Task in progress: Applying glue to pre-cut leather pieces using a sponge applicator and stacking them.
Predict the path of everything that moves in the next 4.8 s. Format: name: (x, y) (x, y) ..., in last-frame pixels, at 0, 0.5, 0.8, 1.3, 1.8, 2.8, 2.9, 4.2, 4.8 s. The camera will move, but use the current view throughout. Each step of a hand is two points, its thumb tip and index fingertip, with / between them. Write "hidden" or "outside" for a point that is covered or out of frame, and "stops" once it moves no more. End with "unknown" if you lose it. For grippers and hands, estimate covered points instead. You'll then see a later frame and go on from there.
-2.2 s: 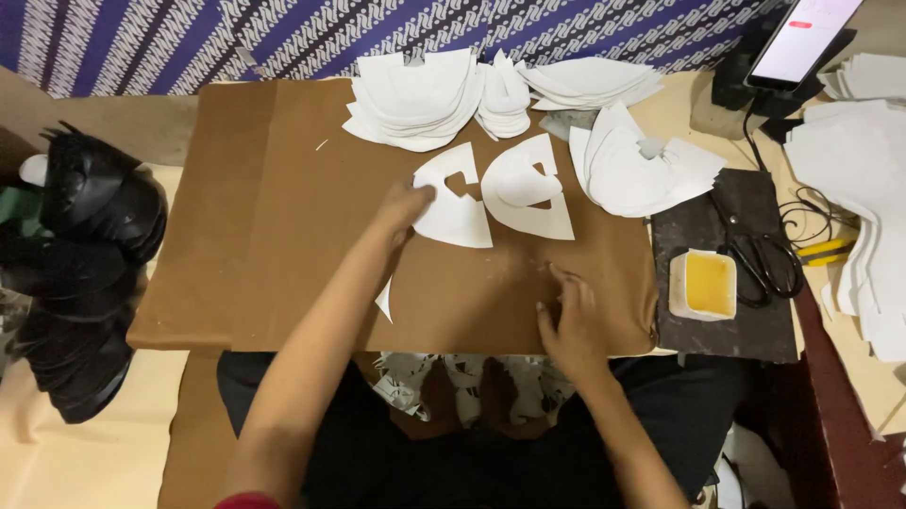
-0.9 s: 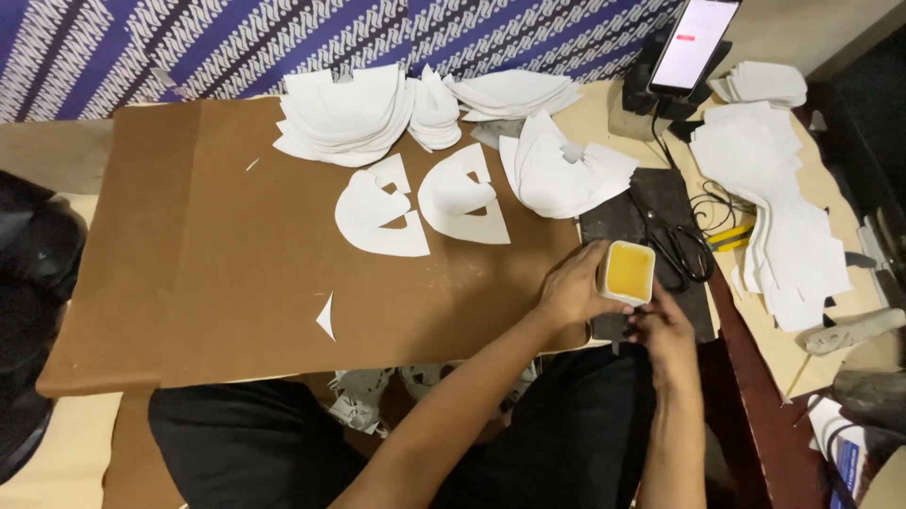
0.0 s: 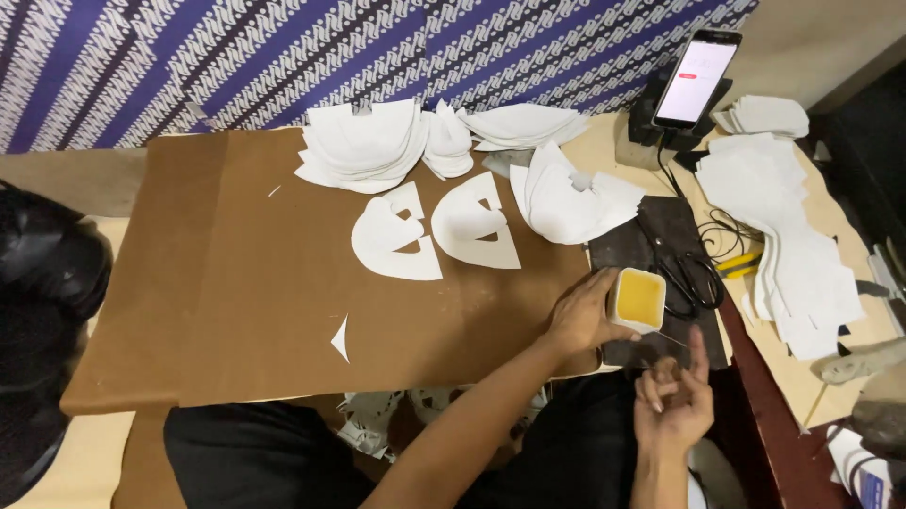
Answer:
stack of small rounded white pieces: (563, 202) (563, 202) (563, 202) (563, 202) (562, 195) (527, 285) (525, 294) (477, 313) (429, 329)
stack of U-shaped white pieces: (604, 202) (604, 202) (604, 202) (604, 202) (586, 196) (567, 207) (566, 206) (591, 173) (576, 289)
left hand: (637, 342)/(619, 268) (640, 340)/(624, 269) (639, 339)/(622, 268) (549, 316)/(555, 280) (550, 220)/(534, 218) (522, 266)/(506, 273) (515, 280)/(503, 286) (468, 298)/(461, 303) (425, 332)/(381, 294)
right hand: (682, 371)/(697, 328) (659, 365)/(663, 331) (651, 365)/(654, 332) (588, 219)/(642, 176) (570, 214)/(624, 174) (598, 201)/(649, 168) (591, 206)/(648, 162) (603, 151)/(687, 106) (578, 262)/(648, 176)

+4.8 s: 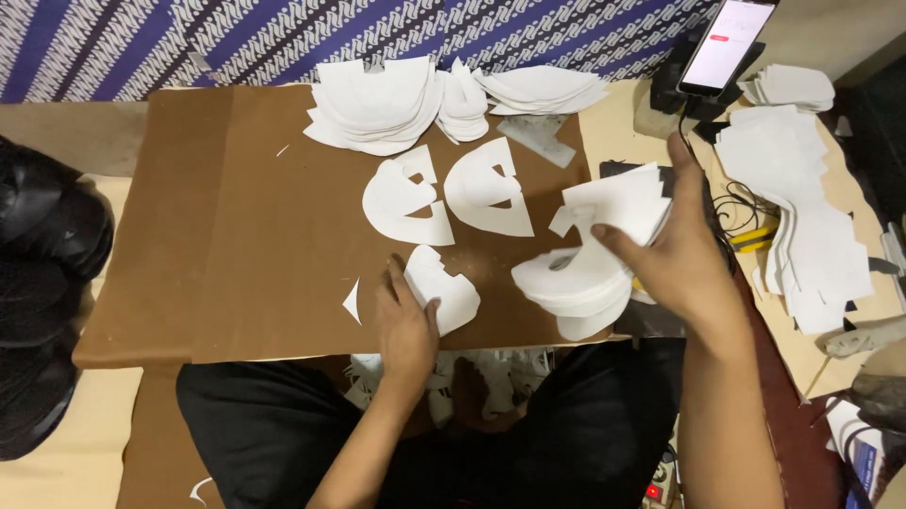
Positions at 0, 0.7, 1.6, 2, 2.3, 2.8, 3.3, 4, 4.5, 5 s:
stack of U-shaped white pieces: (595, 254) (542, 299) (568, 303) (565, 306) (571, 307) (583, 294) stops
U-shaped white leather piece: hidden hidden hidden hidden hidden (539, 343) (542, 343) (527, 317) (540, 330) (542, 331)
left hand: (434, 298)/(391, 258) (505, 288)/(521, 289) (520, 283)/(484, 263) (515, 302)/(486, 266) (506, 301)/(480, 263) (508, 290)/(508, 267) (516, 282)/(518, 263) (506, 278)/(509, 271) (532, 295)/(533, 290) (531, 294)/(534, 289)
right hand: (600, 226)/(677, 138) (574, 334)/(631, 312) (565, 323)/(670, 292) (566, 318)/(636, 271) (572, 314)/(621, 275) (630, 292)/(655, 276) (654, 298)/(654, 286) (651, 302)/(667, 298) (572, 330)/(558, 290) (577, 326)/(558, 293)

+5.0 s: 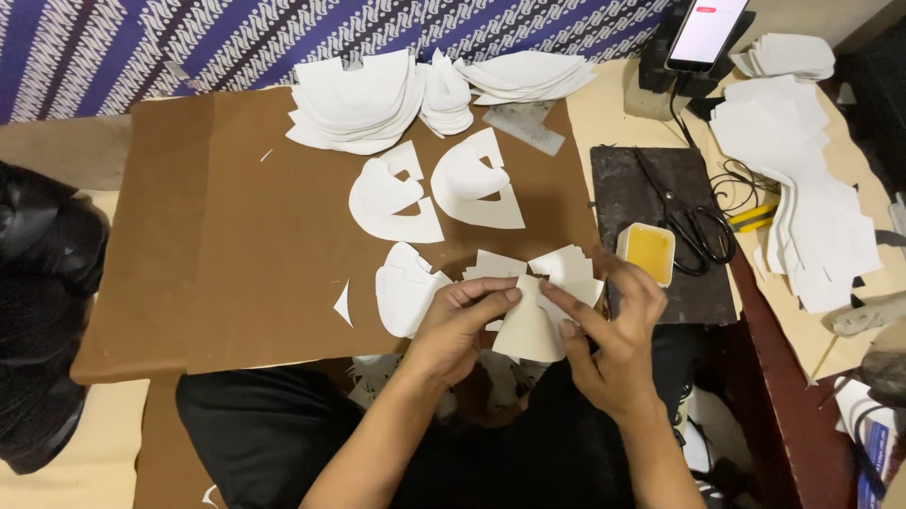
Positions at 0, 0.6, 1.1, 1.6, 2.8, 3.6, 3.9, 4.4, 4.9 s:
U-shaped white leather piece: (531, 325) (533, 321) (534, 300) (525, 313) (520, 300) (502, 284) (511, 297) (510, 300) (529, 296)
left hand: (518, 289)/(522, 282) (516, 288)/(523, 278) (484, 248)/(526, 266) (517, 287)/(531, 284) (507, 276)/(526, 276) (505, 282)/(515, 257) (520, 308)/(531, 285) (510, 287)/(525, 272) (526, 307)/(530, 280)
right hand: (564, 320)/(543, 286) (570, 321)/(536, 293) (557, 310)/(579, 257) (562, 306)/(544, 275) (539, 329)/(548, 285) (531, 348)/(529, 327) (538, 330)/(541, 284) (539, 346)/(532, 313) (541, 320)/(579, 271)

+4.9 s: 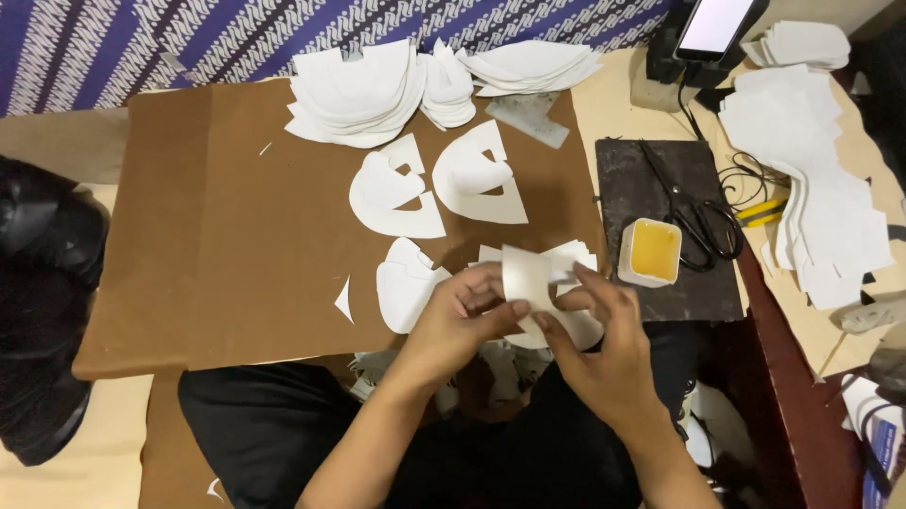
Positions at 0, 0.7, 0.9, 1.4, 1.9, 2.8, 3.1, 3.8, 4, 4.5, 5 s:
U-shaped white leather piece: (529, 294) (499, 273) (496, 271) (520, 297) (513, 300) (508, 314) (514, 327) (512, 318) (510, 315) (515, 320) (505, 328)
left hand: (526, 306)/(530, 278) (495, 280)/(491, 242) (493, 280)/(491, 240) (512, 299)/(523, 272) (501, 288)/(517, 273) (498, 292)/(516, 292) (504, 289)/(480, 320) (510, 298)/(529, 304) (505, 295)/(528, 294) (515, 317)/(533, 296) (507, 307)/(528, 287)
right hand: (541, 319)/(580, 269) (642, 269)/(645, 272) (660, 276)/(664, 273) (609, 316)/(557, 269) (566, 315)/(523, 293) (523, 345)/(516, 307) (519, 362)/(511, 320) (525, 349)/(521, 302) (517, 356)/(536, 303) (531, 356)/(538, 298) (525, 368)/(526, 311)

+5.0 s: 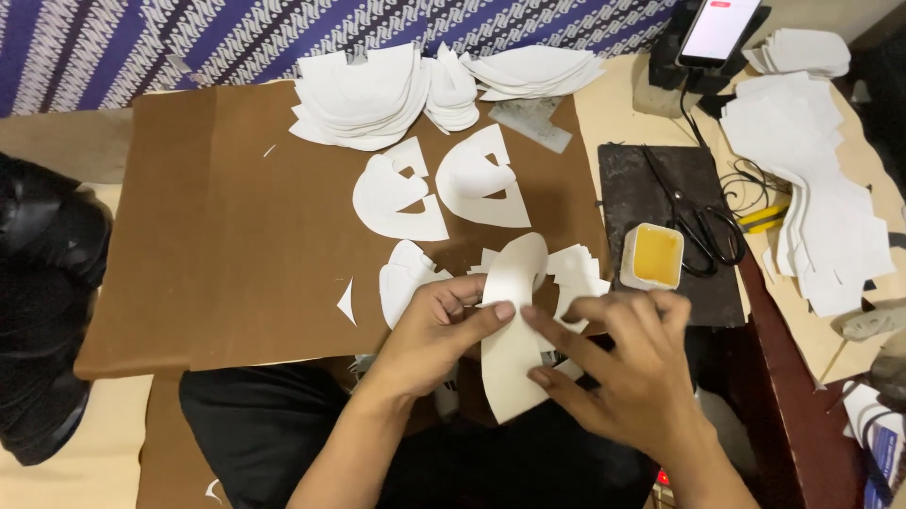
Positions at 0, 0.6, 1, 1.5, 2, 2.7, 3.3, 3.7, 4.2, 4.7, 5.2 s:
U-shaped white leather piece: (510, 328) (488, 291) (486, 284) (498, 294) (514, 295) (519, 286) (558, 268) (553, 273) (560, 283) (562, 288) (553, 293)
left hand: (512, 306)/(533, 287) (495, 303)/(490, 246) (490, 296)/(491, 257) (499, 312)/(503, 265) (516, 304)/(528, 270) (526, 283)/(538, 253) (526, 250)/(543, 242) (565, 289)/(556, 279) (551, 272)/(539, 278) (546, 276)/(550, 271) (538, 283)/(531, 291)
right hand: (529, 368)/(531, 311) (638, 271)/(652, 254) (644, 300)/(659, 278) (649, 300)/(679, 311) (579, 325)/(534, 275) (578, 351)/(539, 323) (584, 313)/(605, 267) (571, 307)/(577, 278) (570, 350)/(566, 313) (568, 368)/(569, 313) (587, 303)/(588, 264)

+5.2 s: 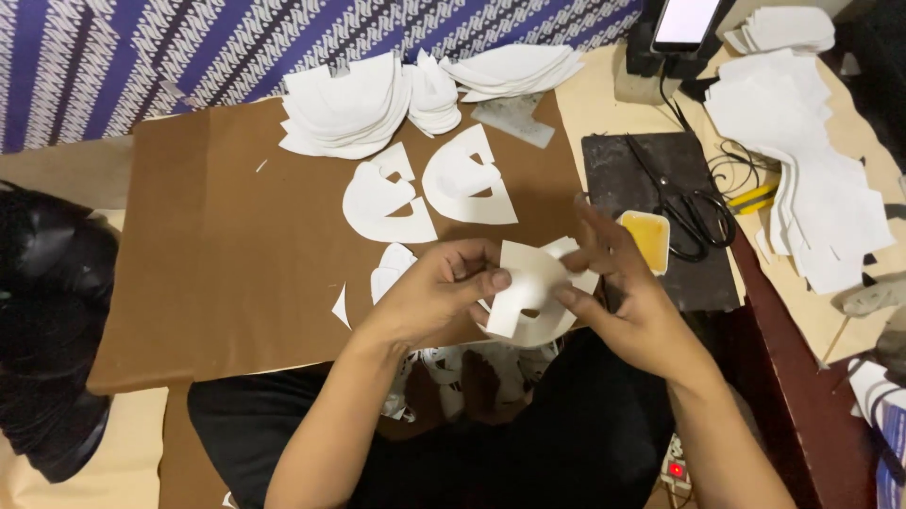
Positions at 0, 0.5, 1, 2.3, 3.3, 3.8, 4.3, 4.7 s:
U-shaped white leather piece: (528, 286) (578, 211) (559, 136) (541, 152) stops
left hand: (511, 276)/(507, 285) (527, 218)/(542, 247) (532, 134)/(504, 102) (427, 294)/(398, 269) (497, 266)/(493, 249) (493, 268)/(490, 264) (501, 288)/(503, 280) (504, 301)/(511, 289)
right hand: (562, 294)/(562, 255) (603, 191)/(660, 138) (607, 112)/(648, 48) (620, 259)/(635, 253) (634, 284)/(661, 268) (643, 280)/(683, 266) (580, 335)/(564, 298) (560, 338)/(529, 289)

